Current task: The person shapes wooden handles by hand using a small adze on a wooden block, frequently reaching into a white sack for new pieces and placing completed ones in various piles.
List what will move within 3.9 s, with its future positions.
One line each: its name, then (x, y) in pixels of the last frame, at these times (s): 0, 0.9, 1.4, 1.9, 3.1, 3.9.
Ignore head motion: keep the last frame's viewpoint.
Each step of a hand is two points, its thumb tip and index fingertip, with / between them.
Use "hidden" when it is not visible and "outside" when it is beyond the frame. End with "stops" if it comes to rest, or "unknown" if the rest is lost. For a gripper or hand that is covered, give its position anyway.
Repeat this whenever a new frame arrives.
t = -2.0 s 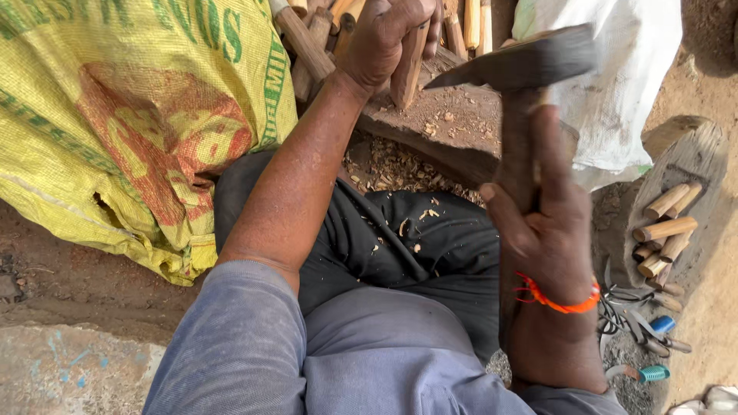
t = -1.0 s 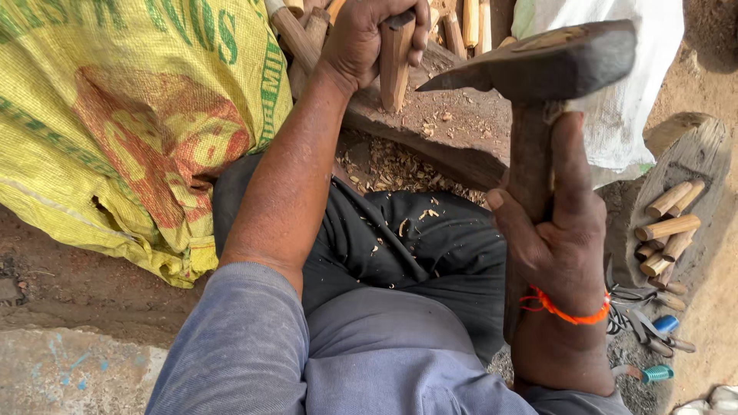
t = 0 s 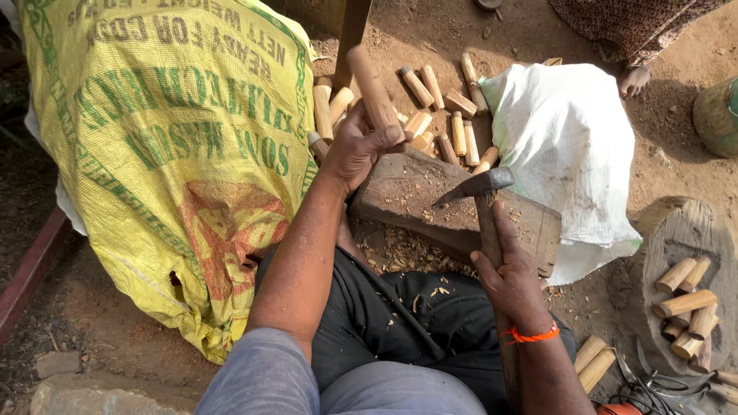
adze with wooden shaft: (487, 221) (474, 227) (474, 226) (458, 222) (473, 185) (503, 190)
reddish faceted wooden handle: (374, 92) (383, 156) (380, 155) (373, 154) (374, 153) (378, 159)
left hand: (394, 127)/(388, 101) (368, 110)/(389, 127) (359, 104)/(384, 121) (374, 103)/(369, 105) (375, 110)/(368, 100) (360, 97)/(362, 106)
right hand: (476, 255)/(502, 202) (468, 273)/(492, 222) (465, 275)/(490, 220) (463, 276)/(479, 215) (474, 259)/(508, 194) (482, 266)/(537, 200)

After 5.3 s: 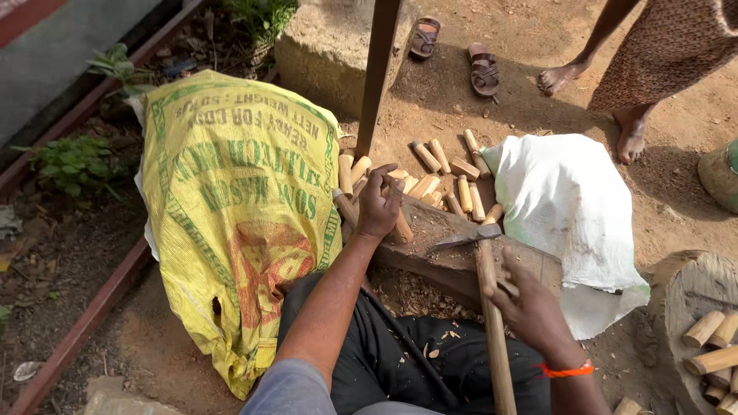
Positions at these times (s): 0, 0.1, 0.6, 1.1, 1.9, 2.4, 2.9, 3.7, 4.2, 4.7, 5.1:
adze with wooden shaft: (488, 282) (504, 269) (504, 269) (504, 269) (473, 226) (474, 196) (474, 188) (475, 256) (460, 227) (471, 216) (473, 218)
reddish faceted wooden handle: (397, 217) (394, 212) (395, 170) (391, 193) (381, 166) (383, 167) (385, 167) (406, 215) (386, 192) (370, 172) (371, 172)
left hand: (402, 183)/(395, 167) (398, 181)/(390, 163) (403, 133)/(398, 113) (407, 162)/(396, 137) (377, 121)/(373, 111) (382, 120)/(378, 111) (389, 123)/(384, 116) (431, 176)/(408, 138) outside (365, 115)/(365, 128) (347, 114)/(359, 113)
right hand: (496, 288)/(517, 241) (580, 241)/(607, 177) outside (607, 65)/outside (466, 268)/(493, 214) (466, 257)/(491, 189) (461, 249)/(481, 185) (462, 297)/(478, 240) (452, 263)/(473, 208) (461, 258)/(482, 206) (463, 258)/(484, 207)

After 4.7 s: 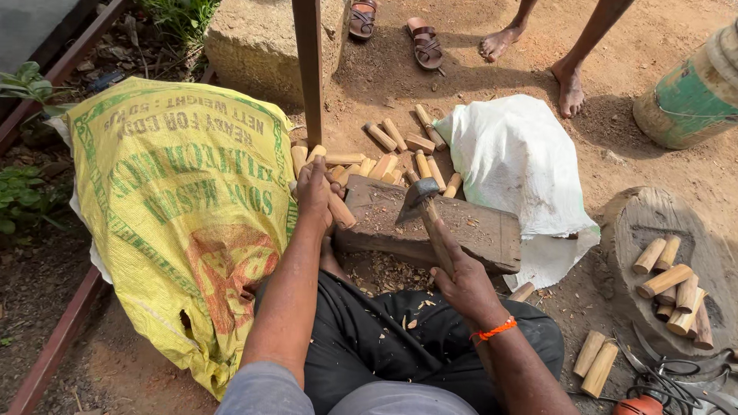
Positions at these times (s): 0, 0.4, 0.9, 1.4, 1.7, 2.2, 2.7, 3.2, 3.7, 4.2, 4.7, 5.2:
adze with wooden shaft: (435, 231) (438, 232) (433, 236) (443, 236) (441, 230) (435, 202) (446, 188) (450, 178) (459, 175) (383, 217) (476, 174) (468, 177)
reddish faceted wooden handle: (336, 205) (335, 206) (240, 99) (271, 101) (329, 168) (343, 188) (349, 192) (344, 189) (341, 187) (344, 185) (348, 188) (351, 189)
left hand: (320, 155)/(324, 165) (300, 157)/(314, 154) (150, 70)/(196, 62) (206, 71)/(246, 67) (286, 120)/(299, 127) (338, 152)/(332, 151) (342, 158)/(334, 153) (342, 154)/(330, 149) (338, 150)/(334, 151) (337, 150)/(331, 151) (334, 155)/(330, 152) (336, 158)/(333, 154)
right hand: (434, 273)/(442, 220) (437, 272)/(445, 219) (432, 273)/(443, 220) (443, 269)/(454, 217) (442, 267)/(449, 211) (434, 267)/(441, 196) (436, 258)/(449, 188) (436, 254)/(454, 184) (424, 264)/(429, 192) (401, 266)/(391, 215) (444, 248)/(468, 181) (427, 250)/(464, 178)

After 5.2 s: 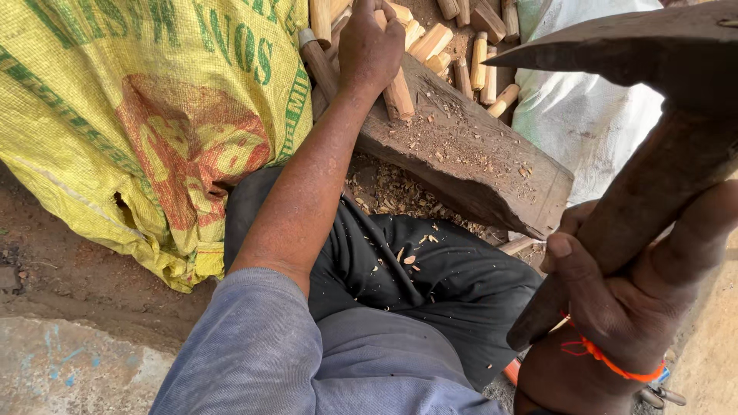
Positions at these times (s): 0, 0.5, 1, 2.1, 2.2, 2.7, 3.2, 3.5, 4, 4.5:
adze with wooden shaft: (662, 179) (664, 180) (679, 188) (686, 185) (507, 156) (462, 163) (485, 156) (691, 211) (692, 219) (675, 203)
left hand: (392, 24)/(388, 15) (395, 28)/(394, 22) (399, 29)/(397, 22) (407, 18)/(394, 21) (410, 21)/(397, 24) (414, 11)/(400, 13) (408, 22)/(403, 13) (412, 27)/(406, 19) (410, 25)/(402, 19) (399, 21)/(392, 15)
right hand: (533, 241)/(657, 179) (534, 248)/(667, 196) (546, 247)/(677, 194) (556, 235)/(689, 173) (485, 222)/(551, 151) (451, 211)/(479, 146) (525, 226)/(629, 157) (546, 238)/(676, 180) (560, 249)/(694, 188) (549, 249)/(690, 198)

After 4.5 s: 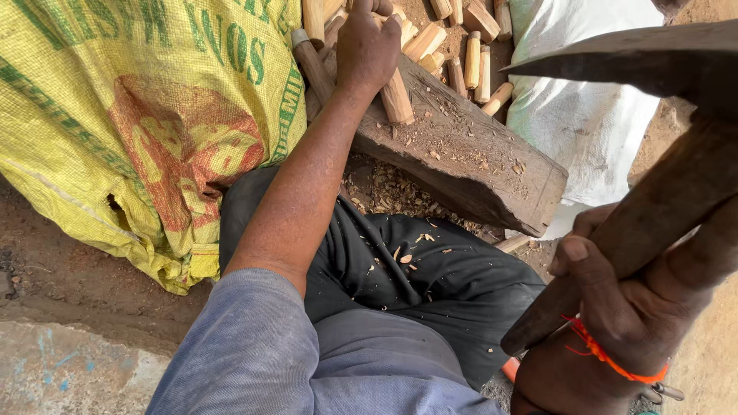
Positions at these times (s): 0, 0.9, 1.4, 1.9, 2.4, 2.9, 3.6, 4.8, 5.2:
adze with wooden shaft: (669, 190) (460, 162) (705, 260) (696, 245) (495, 152) (486, 161) (472, 161) (583, 185) (476, 174)
reddish faceted wooden handle: (392, 83) (393, 81) (389, 84) (385, 82) (391, 80) (389, 79) (392, 73) (386, 77) (363, 55)
left hand: (396, 15)/(388, 9) (394, 7)/(389, 9) (393, 3)/(392, 10) (390, 1)/(388, 7) (388, 8)/(392, 9) outside/(392, 4) (408, 9)/outside (400, 0)/(391, 0) outside
right hand: (546, 238)/(684, 185) (451, 217)/(471, 153) (534, 229)/(639, 165) (568, 234)/(708, 167) (477, 203)/(529, 125) (468, 206)/(511, 134) (465, 213)/(486, 147) (505, 215)/(584, 157) (457, 205)/(497, 142)

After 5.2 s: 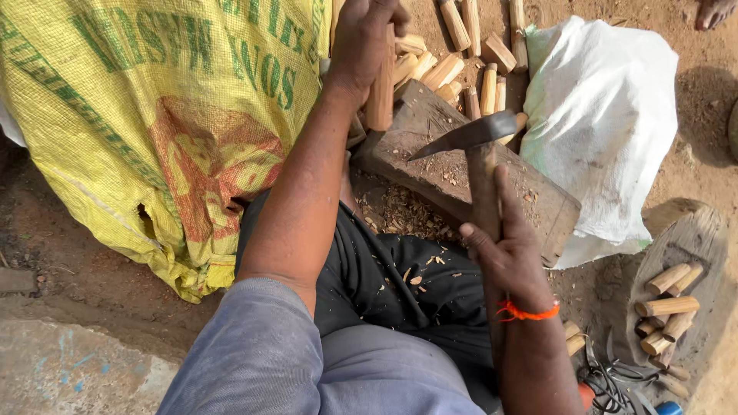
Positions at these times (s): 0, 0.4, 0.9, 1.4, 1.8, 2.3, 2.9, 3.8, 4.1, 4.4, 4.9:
adze with wooden shaft: (484, 190) (515, 221) (512, 256) stops
dark brown wooden handle blank: (521, 266) (521, 266) (521, 266) (524, 275) (600, 302) (626, 358) (604, 376) stops
bunch of three wooden handle blanks: hidden hidden hidden hidden hidden hidden hidden hidden hidden (533, 244) (507, 259)
left hand: outside (349, 6)/outside (339, 135)/(337, 106) (291, 199)/(273, 179) (276, 195)/(255, 175) (250, 179)/(229, 161) (233, 176)/(217, 158) (284, 200)/(269, 177) (294, 195)/(280, 172) (306, 192)/(291, 171) (291, 186)/(278, 165)
right hand: (467, 221)/(507, 161) (491, 237)/(532, 196) (517, 259)/(535, 242) (529, 263)/(555, 260) (572, 298)/(613, 292) (601, 333)/(637, 331) (578, 326)/(604, 322) (562, 204)/(591, 204) (563, 204)/(593, 207) (515, 260)/(529, 242) (516, 279)/(528, 270)

